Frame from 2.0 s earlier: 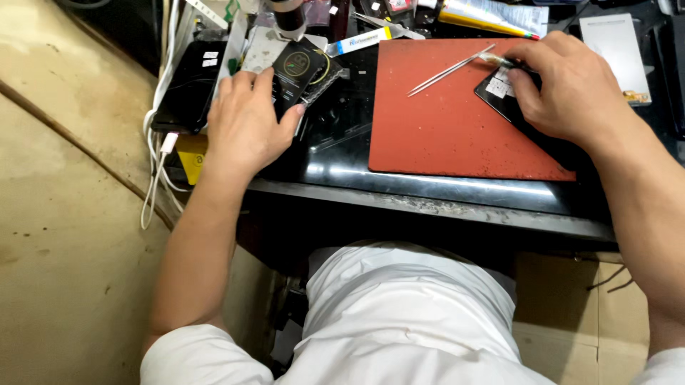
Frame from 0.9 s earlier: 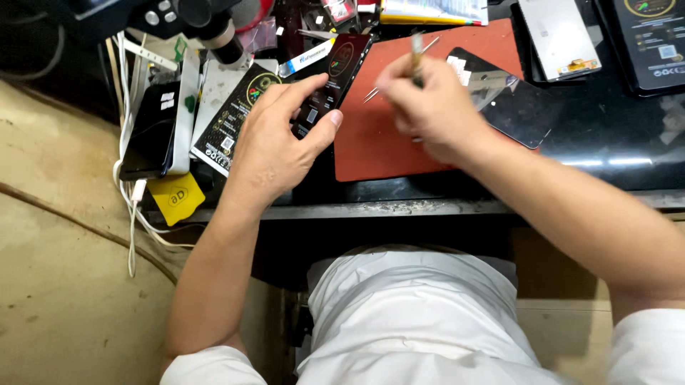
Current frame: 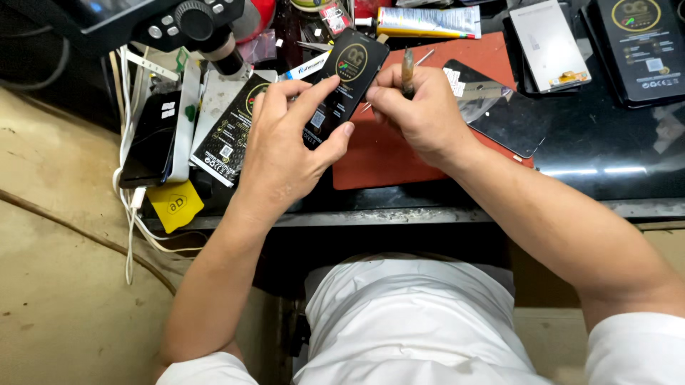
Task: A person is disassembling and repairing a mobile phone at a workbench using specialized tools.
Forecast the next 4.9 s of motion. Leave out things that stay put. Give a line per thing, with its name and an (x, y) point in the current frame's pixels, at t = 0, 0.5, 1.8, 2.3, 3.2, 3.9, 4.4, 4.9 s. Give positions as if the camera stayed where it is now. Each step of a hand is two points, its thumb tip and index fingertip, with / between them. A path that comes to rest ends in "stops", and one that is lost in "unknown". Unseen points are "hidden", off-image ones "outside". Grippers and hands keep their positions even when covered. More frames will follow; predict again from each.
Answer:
smartphone with printed screen film: (342, 86) (346, 85) (342, 85) (337, 90) (302, 93) (252, 116) (243, 122) (243, 122)
flux syringe: (408, 75) (413, 74) (412, 88) (409, 93) (402, 86) (403, 85) (428, 58) (373, 59)
white charging cable: (186, 250) (191, 247) (220, 238) (223, 234) (172, 255) (194, 209) (206, 182) (206, 182)
left hand: (345, 128)/(335, 79) (351, 126)/(341, 79) (345, 128)/(331, 85) (344, 127)/(312, 86) (307, 132)/(276, 78) (260, 143)/(231, 100) (185, 173)/(171, 154) (170, 197)/(173, 192)
right hand: (372, 93)/(379, 109) (376, 92)/(388, 110) (370, 99)/(377, 114) (370, 106)/(370, 118) (370, 101)/(362, 105) (370, 100)/(362, 103) (389, 76)/(383, 76) unknown

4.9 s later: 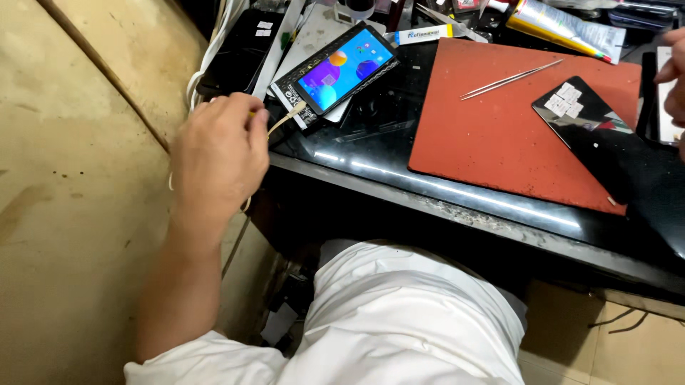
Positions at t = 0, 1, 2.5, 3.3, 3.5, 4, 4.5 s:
smartphone with printed screen film: (342, 68) (345, 63) (454, 36) stops
flux syringe: (517, 45) (417, 21) hidden outside outside outside outside
white charging cable: (285, 120) (304, 97) (407, 87) hidden hidden hidden hidden
left hand: (259, 117)/(260, 113) (303, 104)/(296, 101) (589, 71)/(613, 43) (564, 83)/(578, 52) (564, 85)/(580, 52) stops

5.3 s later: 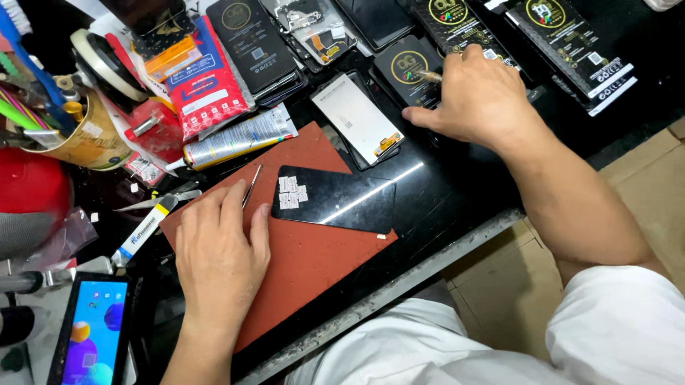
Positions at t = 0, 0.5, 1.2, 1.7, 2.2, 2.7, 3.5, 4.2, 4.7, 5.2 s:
flux syringe: (432, 77) (489, 27) (426, 132) (520, 64) hidden hidden (446, 132) (511, 94) (618, 27) (576, 39)
black and gold screen protector pack: (460, 26) (478, 21) (428, 75) (434, 97) (434, 97) (434, 97) (423, 94) (472, 58) (470, 69) (470, 69)
black and gold screen protector pack: (569, 43) (569, 43) (569, 43) (573, 25) hidden hidden (616, 34) (616, 34) (604, 19) (606, 21)
left hand: (262, 210)/(242, 183) (264, 211)/(244, 183) (264, 211)/(244, 184) (264, 213)/(244, 184) (263, 213)/(242, 185) (263, 213)/(242, 185) (263, 211)/(244, 184) (249, 209)/(226, 181) stops
right hand: (406, 113)/(455, 76) (477, 58)/(502, 25) (430, 117)/(456, 121) (514, 69)/(540, 64) unknown

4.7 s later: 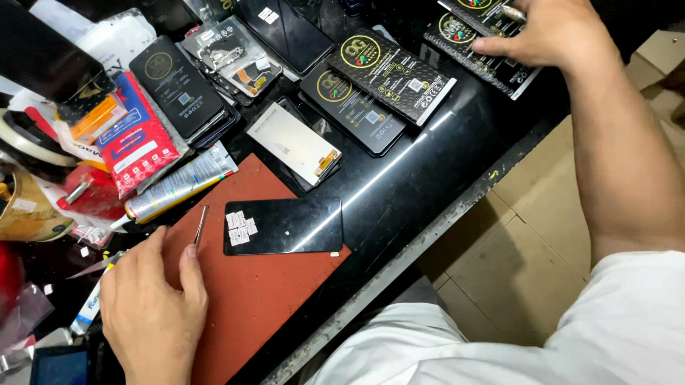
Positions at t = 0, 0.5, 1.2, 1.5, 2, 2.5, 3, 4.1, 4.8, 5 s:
flux syringe: (514, 13) (476, 31) (419, 58) (443, 35) (422, 55) (379, 113) (320, 116) (356, 87) (346, 115) (369, 131)
black and gold screen protector pack: (390, 75) (390, 75) (384, 51) (412, 34) (396, 45) (348, 81) (343, 82) (374, 60) stops
black and gold screen protector pack: (490, 11) (475, 18) (426, 41) stops

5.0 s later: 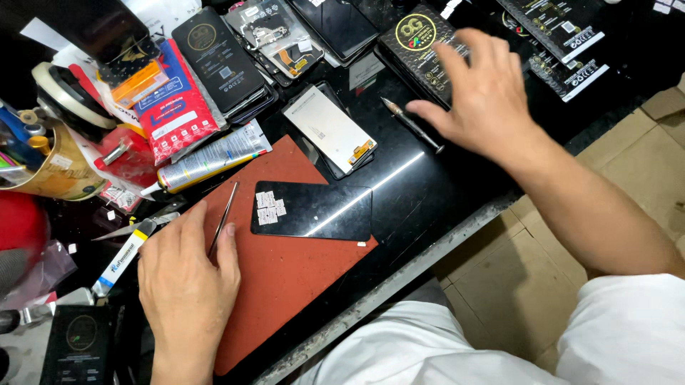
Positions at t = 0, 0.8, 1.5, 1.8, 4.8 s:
black and gold screen protector pack: (430, 53) (549, 14) (556, 22) (557, 23) (576, 49)
right hand: (412, 108)/(437, 51) outside outside outside (570, 80)/(599, 39)

